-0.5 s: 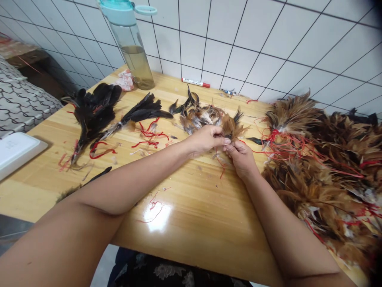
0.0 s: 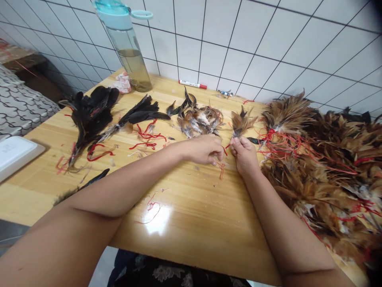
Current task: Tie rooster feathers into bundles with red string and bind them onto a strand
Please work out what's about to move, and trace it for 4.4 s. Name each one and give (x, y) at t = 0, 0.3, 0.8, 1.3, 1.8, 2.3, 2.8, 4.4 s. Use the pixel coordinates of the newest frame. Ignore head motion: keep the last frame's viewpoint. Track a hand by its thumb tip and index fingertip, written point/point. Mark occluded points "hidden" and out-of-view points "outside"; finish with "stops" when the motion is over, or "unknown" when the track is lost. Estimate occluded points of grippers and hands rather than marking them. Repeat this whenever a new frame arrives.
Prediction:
small bunch of brown feathers: (241, 124) (243, 124) (260, 122) (261, 121) (240, 126) (270, 120) (278, 121) hidden
long red string: (226, 149) (226, 149) (233, 143) (238, 140) (220, 145) (227, 146) (232, 143) (216, 191)
left hand: (215, 164)/(221, 162) (218, 148)/(218, 150) (224, 139)/(223, 141) (225, 134)/(225, 137) (200, 132)/(205, 131) (193, 129)/(194, 131) (173, 118)/(163, 128) (148, 121)/(148, 124)
right hand: (233, 135)/(232, 144) (235, 135)/(233, 143) (252, 130)/(248, 139) (253, 132)/(248, 140) (238, 138)/(236, 144) (262, 129)/(259, 137) (275, 128)/(271, 138) unknown

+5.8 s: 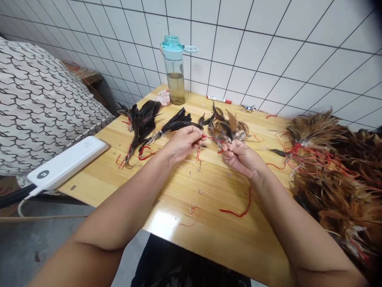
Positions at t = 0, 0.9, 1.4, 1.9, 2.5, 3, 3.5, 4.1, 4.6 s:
small bunch of brown feathers: (227, 130) (227, 129) (238, 127) (266, 116) (243, 137) (239, 139) (236, 141) (229, 143) (252, 142)
short red string scrap: (207, 137) (215, 145) (198, 131) (182, 125) hidden hidden hidden hidden hidden
left hand: (204, 134)/(200, 135) (219, 149)/(219, 151) (198, 131)/(197, 136) (178, 126)/(181, 128) (209, 137)/(209, 139) (220, 150)/(222, 153) (230, 156)/(231, 158) (230, 157)/(230, 159) (207, 139)/(210, 139)
right hand: (224, 146)/(233, 147) (227, 142)/(231, 149) (231, 142)/(237, 148) (253, 136)/(263, 141) (237, 157)/(245, 158) (232, 150)/(234, 157) (235, 153)/(234, 160) (225, 158)/(230, 166) (242, 149)/(243, 157)

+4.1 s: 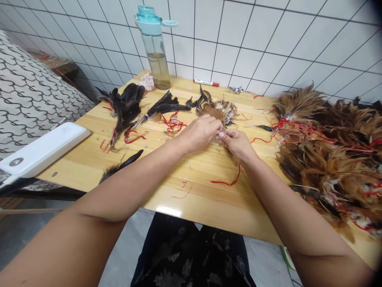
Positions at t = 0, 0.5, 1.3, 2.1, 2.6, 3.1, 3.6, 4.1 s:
small bunch of brown feathers: (216, 116) (238, 114) (238, 113) (223, 117) (244, 111) (237, 111) (233, 113) (226, 114)
left hand: (218, 131)/(218, 133) (195, 118)/(198, 118) (211, 126)/(211, 127) (222, 134)/(218, 132) (206, 121)/(210, 122) (212, 122)/(214, 124) (218, 126)/(218, 129) (218, 128)/(215, 132)
right hand: (213, 131)/(219, 140) (230, 123)/(232, 132) (231, 125)/(230, 133) (222, 133)/(223, 141) (233, 121)/(233, 130) (232, 122)/(230, 130) (230, 126)/(227, 133) (226, 130)/(223, 137)

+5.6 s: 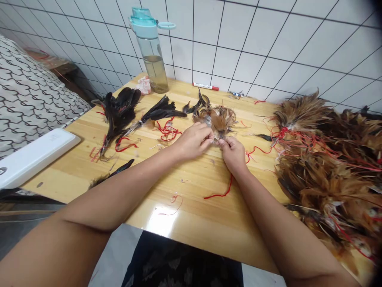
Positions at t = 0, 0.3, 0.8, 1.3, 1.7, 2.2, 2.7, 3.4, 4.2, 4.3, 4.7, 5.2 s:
small bunch of brown feathers: (221, 124) (222, 123) (219, 125) (221, 123) (231, 120) (229, 121) (223, 123) (215, 125) (237, 119) (236, 119) (231, 120) (228, 122)
left hand: (211, 139)/(210, 142) (211, 138)/(210, 142) (212, 137)/(211, 141) (210, 134)/(212, 132) (193, 127)/(200, 127) (199, 125)/(199, 126) (212, 139)/(212, 141) (213, 139)/(211, 142) (194, 128)/(200, 128) (196, 129)/(202, 129) (199, 128)/(201, 130) (210, 136)/(212, 138)
right hand: (220, 140)/(217, 146) (220, 140)/(218, 146) (218, 141)/(216, 146) (219, 140)/(218, 146) (226, 132)/(224, 140) (224, 136)/(222, 142) (220, 140)/(217, 145) (216, 142)/(216, 148) (228, 131)/(225, 138) (227, 132)/(225, 139) (224, 134)/(223, 141) (223, 137)/(221, 143)

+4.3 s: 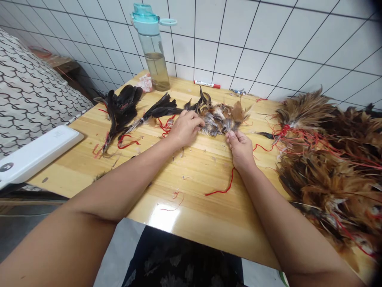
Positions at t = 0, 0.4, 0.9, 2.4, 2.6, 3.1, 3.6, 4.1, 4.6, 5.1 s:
small bunch of brown feathers: (238, 116) (233, 118) (230, 119) (222, 120) (222, 120) (222, 121) (219, 122) (238, 118) (229, 118) (223, 121)
left hand: (197, 127)/(204, 127) (200, 126)/(202, 128) (212, 133)/(213, 136) (215, 133)/(212, 134) (215, 133)/(211, 134) (216, 134)/(212, 134) (218, 137)/(213, 138) (203, 126)/(206, 126) (208, 138)/(209, 142) (212, 134)/(213, 136)
right hand: (229, 129)/(226, 136) (226, 131)/(224, 139) (224, 134)/(222, 140) (219, 138)/(216, 142) (219, 138)/(217, 143) (216, 136)/(217, 144) (216, 139)/(218, 146) (231, 127)/(229, 136) (223, 133)/(222, 140) (220, 137)/(219, 143)

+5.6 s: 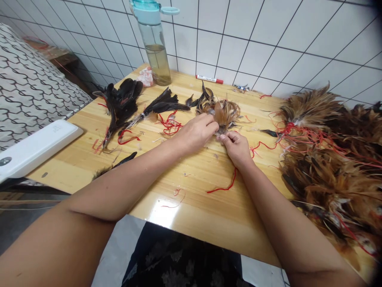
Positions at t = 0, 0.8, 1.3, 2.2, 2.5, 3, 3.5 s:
small bunch of brown feathers: (224, 118) (232, 115) (226, 117) (212, 115) (214, 115) (215, 116) (220, 117)
left hand: (216, 130)/(214, 133) (217, 130)/(219, 131) (226, 134)/(220, 137) (220, 127)/(215, 127) (221, 129)/(217, 130) (223, 131)/(218, 133) (222, 134)/(217, 135)

